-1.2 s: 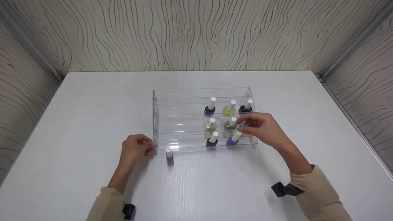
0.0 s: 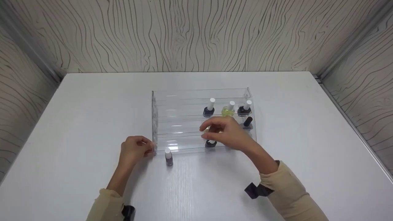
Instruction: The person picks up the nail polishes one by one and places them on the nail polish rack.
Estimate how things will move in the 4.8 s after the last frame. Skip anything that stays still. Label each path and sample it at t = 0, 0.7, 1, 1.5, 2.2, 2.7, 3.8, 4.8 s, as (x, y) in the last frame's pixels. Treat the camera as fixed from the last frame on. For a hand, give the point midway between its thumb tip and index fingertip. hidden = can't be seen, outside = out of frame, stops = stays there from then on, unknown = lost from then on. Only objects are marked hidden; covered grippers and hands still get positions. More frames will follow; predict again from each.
mauve nail polish bottle with white cap: (169, 158) (169, 158) (169, 158) (169, 158) (171, 160) (172, 160) (223, 122) (250, 128)
right hand: (207, 139) (186, 150) (180, 154) (174, 157) (174, 163) (176, 161) (231, 124) (258, 128)

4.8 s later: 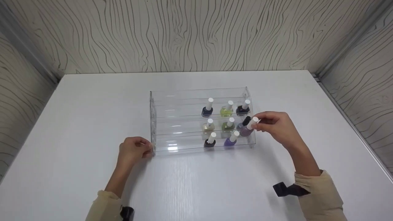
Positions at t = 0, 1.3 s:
mauve nail polish bottle with white cap: (249, 127) (249, 138)
right hand: (257, 128) (255, 141)

